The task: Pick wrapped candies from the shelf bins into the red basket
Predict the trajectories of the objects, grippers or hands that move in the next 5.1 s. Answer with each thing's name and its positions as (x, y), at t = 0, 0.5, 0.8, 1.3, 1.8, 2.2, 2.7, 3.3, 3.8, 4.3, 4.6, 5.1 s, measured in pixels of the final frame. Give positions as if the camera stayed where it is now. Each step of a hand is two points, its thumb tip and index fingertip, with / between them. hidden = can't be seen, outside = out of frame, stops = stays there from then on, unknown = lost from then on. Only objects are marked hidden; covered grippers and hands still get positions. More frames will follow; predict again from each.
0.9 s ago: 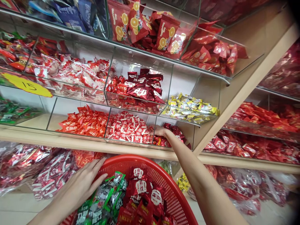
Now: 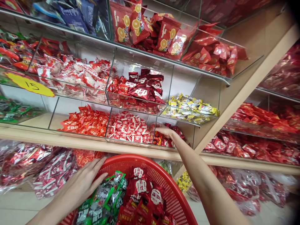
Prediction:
red plastic basket: (134, 196) (133, 199) (133, 198) (133, 198) (128, 209) outside stops
handful of red and yellow candies: hidden hidden hidden (162, 130) (171, 158) (173, 215) outside outside (178, 222) outside outside outside
left hand: (105, 176)/(105, 157) (104, 176)/(105, 158) (104, 177)/(104, 158) (104, 176)/(104, 158) (106, 175)/(106, 157) (129, 186)/(135, 167) outside/(187, 216) (143, 204)/(149, 195) (129, 216)/(140, 200) outside/(167, 213) outside (131, 207)/(131, 201)

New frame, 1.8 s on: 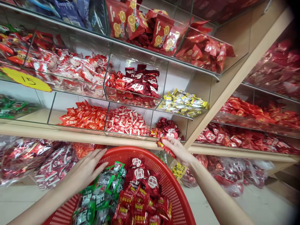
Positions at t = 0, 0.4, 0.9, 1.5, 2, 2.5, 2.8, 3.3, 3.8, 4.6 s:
red plastic basket: (127, 191) (121, 216) stops
handful of red and yellow candies: (165, 148) (165, 190) (163, 197) (168, 203) (169, 196) (162, 206) (163, 209) (169, 212) (167, 204) (159, 197)
left hand: (106, 164)/(105, 149) (128, 171)/(133, 156) (161, 204)/(176, 190) (140, 185)/(145, 179) (128, 198)/(138, 185) (154, 200)/(160, 191) (161, 219)/(168, 210) (130, 190)/(130, 185) (143, 194)/(144, 187) (155, 205)/(157, 202)
right hand: (162, 141)/(161, 142) (164, 196)/(157, 186) (162, 201)/(152, 184) (165, 194)/(156, 184) (167, 183)/(160, 179) (162, 195)/(156, 184) (162, 198)/(156, 182) (164, 192)/(157, 181) (168, 182)/(160, 182) (167, 186)/(159, 181)

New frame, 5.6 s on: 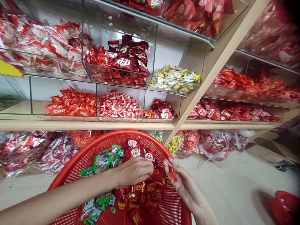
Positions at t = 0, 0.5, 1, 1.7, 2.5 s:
red plastic basket: (120, 184) (120, 184) (120, 184) (120, 184) (121, 191)
handful of red and yellow candies: (172, 174) (168, 174) (154, 165) (153, 173) (153, 173)
left hand: (148, 175)/(148, 176) (144, 168)/(146, 170) (157, 170)/(159, 164) (135, 169)/(143, 167) outside
right hand: (173, 166)/(171, 159) (172, 164)/(167, 157) (164, 151)/(157, 143) (188, 174)/(195, 162) (182, 182)/(187, 171)

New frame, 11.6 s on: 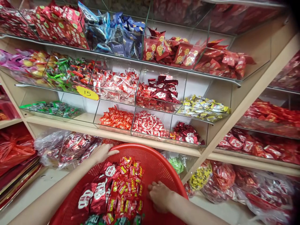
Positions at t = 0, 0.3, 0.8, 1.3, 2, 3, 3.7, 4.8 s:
red plastic basket: (124, 190) (124, 183) (127, 189) (132, 181) (135, 170) (130, 173) (131, 174) (131, 176)
right hand: (153, 203)/(151, 198) (147, 203)/(140, 193) (150, 224)/(147, 224) (152, 214)/(150, 221) (152, 130)/(157, 125) (151, 133)/(155, 129) (155, 128)/(159, 128) (153, 127)/(155, 127)

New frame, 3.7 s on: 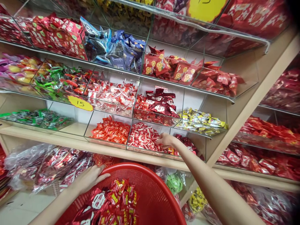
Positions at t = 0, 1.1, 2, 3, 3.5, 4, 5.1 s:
red plastic basket: (125, 200) (125, 203) (122, 209) outside outside outside outside
handful of red and white candies: hidden hidden (150, 144) (152, 144) outside hidden outside
right hand: (153, 143)/(157, 142) (151, 141)/(153, 142) (147, 142)/(150, 144) (150, 141)/(153, 140) outside unknown

